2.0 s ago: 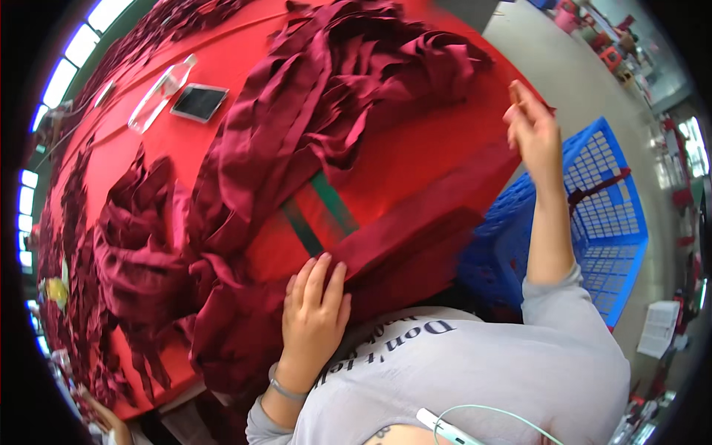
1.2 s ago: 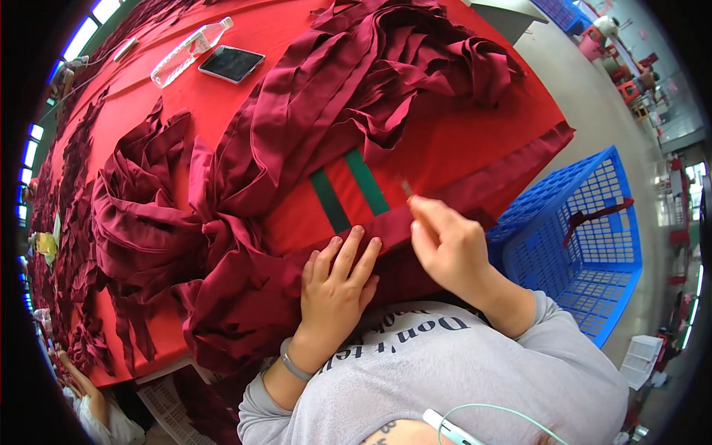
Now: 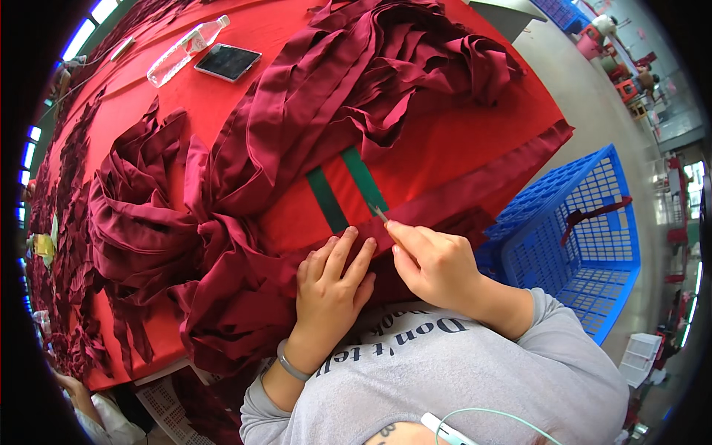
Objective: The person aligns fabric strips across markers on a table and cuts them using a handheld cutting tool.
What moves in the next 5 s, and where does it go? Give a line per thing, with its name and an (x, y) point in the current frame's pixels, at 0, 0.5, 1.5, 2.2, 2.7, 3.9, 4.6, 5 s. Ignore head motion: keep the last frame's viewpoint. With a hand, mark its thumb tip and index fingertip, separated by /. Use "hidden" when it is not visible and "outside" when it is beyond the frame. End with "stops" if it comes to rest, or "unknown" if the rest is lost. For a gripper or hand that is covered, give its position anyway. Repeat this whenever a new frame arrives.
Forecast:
wooden-handled cutting tool: (386, 221) (386, 222) (374, 191) (457, 221) (469, 212) (568, 149) (498, 170) (413, 196)
burgundy fabric strip: (445, 200) (442, 201) (472, 190) hidden hidden hidden hidden hidden
burgundy fabric strip: hidden hidden hidden hidden hidden (436, 206) (443, 195) (400, 221)
left hand: (366, 278)/(372, 241) (367, 278)/(373, 242) (361, 276)/(361, 239) (263, 190)/(225, 168) (221, 161)/(216, 157) (280, 288)/(290, 284) (345, 290)/(343, 256) (362, 281)/(362, 247)
right hand: (400, 245)/(393, 222) (407, 245)/(400, 221) (386, 196)/(386, 188) (424, 211)/(455, 223) (439, 203)/(464, 215) (572, 114)/(568, 115) (546, 130)/(548, 127) (426, 214)/(416, 178)

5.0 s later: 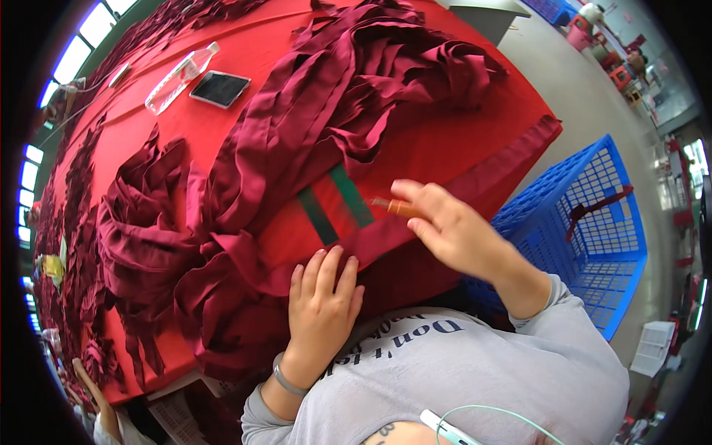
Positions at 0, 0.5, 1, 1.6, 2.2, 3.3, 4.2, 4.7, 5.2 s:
wooden-handled cutting tool: (398, 207) (375, 246) (367, 250) (366, 251) (371, 249) (372, 248) (374, 217) (391, 181) (444, 193)
burgundy fabric strip: (389, 231) (429, 208) (427, 210) (426, 209) (427, 208) (426, 210) (449, 195) (392, 252) hidden
left hand: (357, 291)/(354, 258) (365, 282)/(365, 248) (364, 285)/(350, 250) (358, 285)/(351, 249) (355, 286)/(360, 251) (354, 287)/(363, 251) (355, 287)/(360, 250) (344, 298)/(347, 276) (183, 262)/(152, 232)
right hand: (412, 223)/(399, 190) (393, 279)/(379, 254) (386, 280)/(373, 259) (385, 280)/(371, 258) (389, 278)/(377, 257) (389, 275)/(376, 254) (390, 229)/(376, 199) (380, 192)/(392, 192) (420, 194)/(418, 193)

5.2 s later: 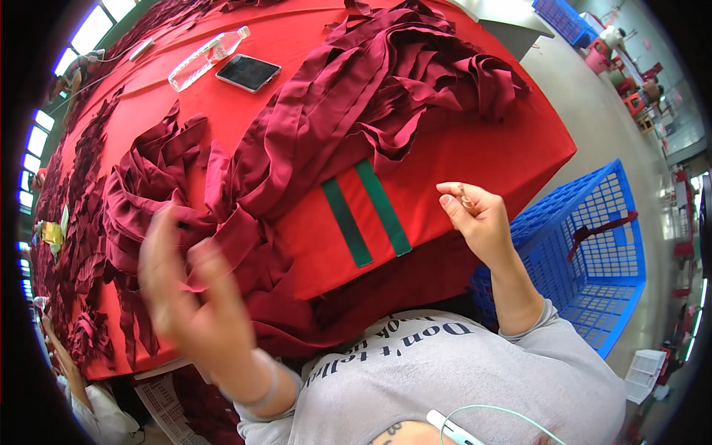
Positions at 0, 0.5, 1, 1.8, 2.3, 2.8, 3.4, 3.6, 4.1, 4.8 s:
wooden-handled cutting tool: (464, 199) (421, 224) hidden hidden (419, 195) (384, 240) (379, 246) (378, 249) (380, 246) (388, 224)
burgundy fabric strip: hidden (369, 135) (412, 200) (444, 217) (405, 233) (444, 217) (446, 217) (443, 216) (444, 214) (448, 211)
left hand: (198, 240)/(168, 205) (306, 253)/(306, 244) (292, 294)/(305, 281) (287, 299)/(292, 284) (370, 281)/(370, 248) (377, 282)/(378, 247) (374, 284)/(366, 248) (372, 282)/(366, 248) (369, 285)/(368, 248) (370, 285)/(377, 250)
right hand: (440, 198)/(438, 197) (397, 212)/(372, 217) (543, 101)/(522, 84) (586, 143)/(585, 146) (431, 223)/(425, 196) (404, 267)/(390, 245) (395, 277)/(384, 251) (397, 277)/(386, 254) (397, 273)/(387, 249) (406, 250)/(398, 226)

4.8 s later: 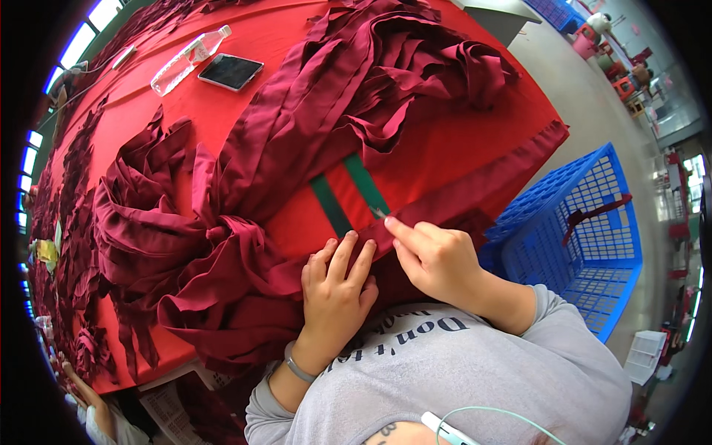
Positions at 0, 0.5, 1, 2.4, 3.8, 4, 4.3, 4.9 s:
wooden-handled cutting tool: (383, 217) (387, 218) (384, 226) (416, 173) hidden hidden hidden hidden
burgundy fabric strip: (443, 201) (444, 202) (444, 203) (405, 260) hidden hidden hidden hidden
burgundy fabric strip: hidden hidden hidden hidden (389, 241) (425, 204) (434, 205) (439, 205)
left hand: (368, 279)/(372, 244) (367, 282)/(374, 244) (365, 282)/(376, 245) (342, 305)/(336, 299) (279, 286)/(262, 292) (302, 264)/(283, 270) (322, 256)/(304, 263) (356, 254)/(342, 254)
right hand: (401, 243)/(392, 219) (405, 248)/(394, 224) (404, 253)/(392, 230) (418, 189)/(416, 188) (480, 144)/(446, 128) (571, 124)/(562, 110) (562, 117)/(564, 124) (559, 120)/(559, 122)

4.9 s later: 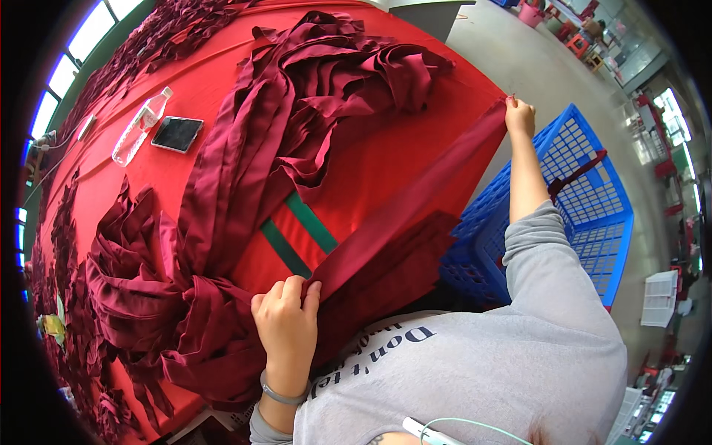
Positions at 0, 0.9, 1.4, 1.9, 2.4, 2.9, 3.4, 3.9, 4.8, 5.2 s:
wooden-handled cutting tool: hidden (340, 264) (337, 265) (341, 242) (342, 259) (357, 262) (336, 277) (336, 230) (386, 233) (364, 244)
left hand: (317, 285)/(304, 287) (342, 300)/(325, 275) (354, 305)/(327, 276) (354, 306)/(327, 278) (352, 301)/(326, 273) (343, 292)/(313, 268) (337, 289)/(311, 270) (337, 283)/(315, 271) (232, 240)/(200, 213) (256, 287)/(259, 266)
right hand: (508, 97)/(509, 99) (369, 292)/(350, 273) (363, 292)/(347, 271) (354, 265)/(344, 244) (363, 287)/(348, 270) (372, 279)/(359, 263) (357, 296)/(342, 281) (347, 257)/(338, 230) (379, 249)/(383, 245) (333, 223)/(320, 250)

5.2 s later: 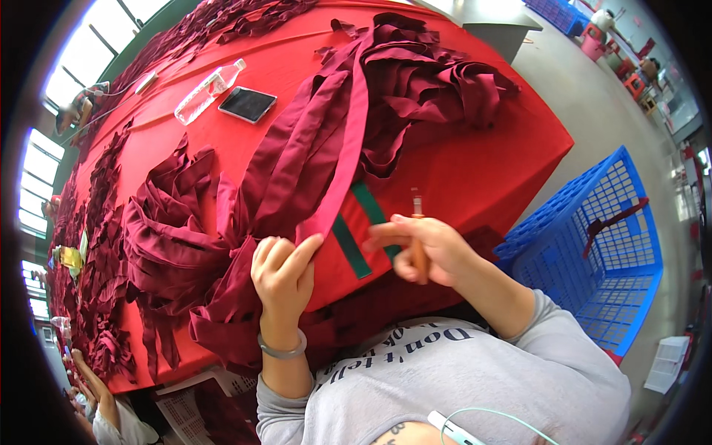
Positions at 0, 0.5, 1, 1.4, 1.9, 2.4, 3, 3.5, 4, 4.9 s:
wooden-handled cutting tool: (418, 239) (519, 152) (586, 147) (579, 150) (570, 154) (522, 183) (388, 254) (390, 253) (392, 252) (378, 250)
burgundy fabric strip: (352, 150) (405, 207) (439, 231) (427, 233) (440, 228) (442, 223) stops
left hand: (307, 258)/(316, 239) (286, 298)/(289, 289) (269, 308)/(274, 313) (233, 298)/(219, 298) (321, 276)/(316, 270) (355, 289)/(355, 263) (373, 293)/(364, 265) (381, 289)/(379, 259) (380, 289)/(379, 260) (383, 287)/(371, 259)
right hand: (395, 213)/(376, 236) (540, 120)/(524, 105) (574, 122)/(574, 124) (557, 123)/(564, 126) (562, 126)/(569, 130) (537, 122)/(531, 118) (403, 279)/(394, 256) (408, 276)/(401, 257) (402, 275)/(396, 248) (395, 276)/(386, 255)

